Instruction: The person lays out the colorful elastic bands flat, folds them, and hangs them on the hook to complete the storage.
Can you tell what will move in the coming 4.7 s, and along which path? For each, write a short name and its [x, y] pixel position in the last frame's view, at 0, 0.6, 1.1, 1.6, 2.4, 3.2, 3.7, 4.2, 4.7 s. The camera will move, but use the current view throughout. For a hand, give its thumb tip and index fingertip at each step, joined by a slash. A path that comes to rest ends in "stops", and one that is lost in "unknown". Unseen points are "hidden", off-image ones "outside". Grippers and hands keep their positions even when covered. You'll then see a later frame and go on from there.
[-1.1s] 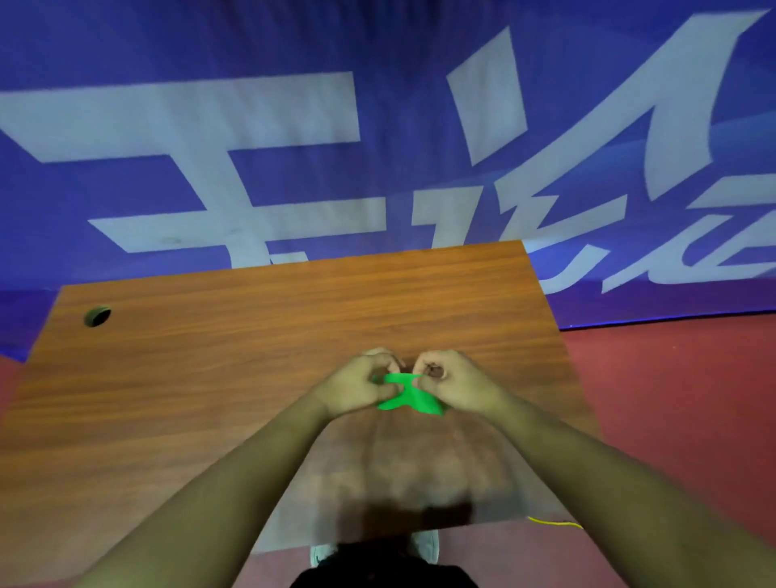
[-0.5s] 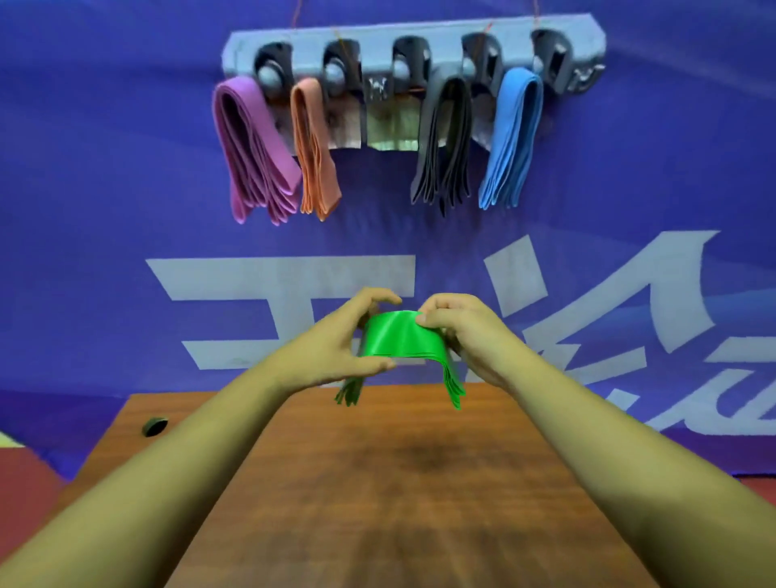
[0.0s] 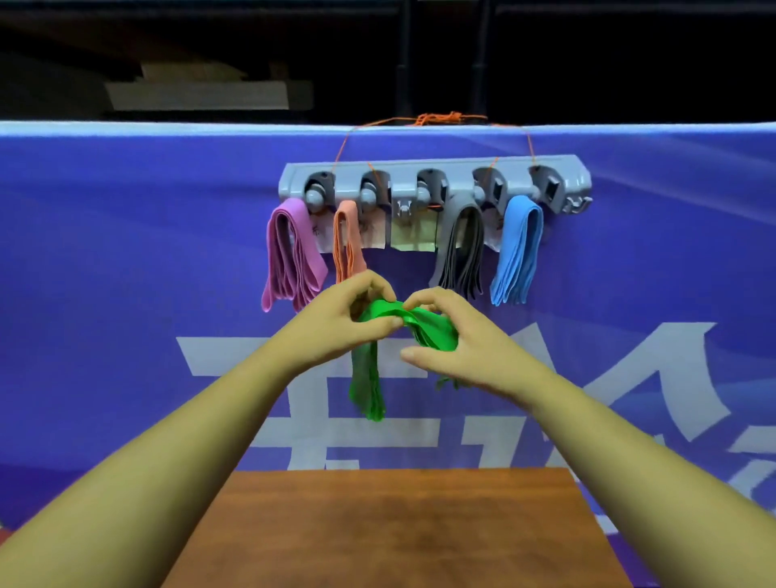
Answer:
green elastic band: [398, 318] [395, 229] [398, 233] [388, 215] [405, 215] [403, 239] [405, 251] stops
left hand: [403, 322]/[396, 305] [415, 241]/[402, 205] [411, 223]/[390, 197] [382, 204]/[392, 187] [376, 191]/[381, 179] [386, 217]/[392, 205] [395, 233]/[399, 204] [397, 220]/[405, 200] [397, 221]/[404, 198]
right hand: [404, 352]/[403, 314] [425, 211]/[414, 211] [408, 192]/[399, 198] [413, 182]/[404, 189] [432, 192]/[427, 188] [423, 258]/[425, 242] [420, 238]/[416, 243] [409, 221]/[410, 203] [421, 218]/[410, 202]

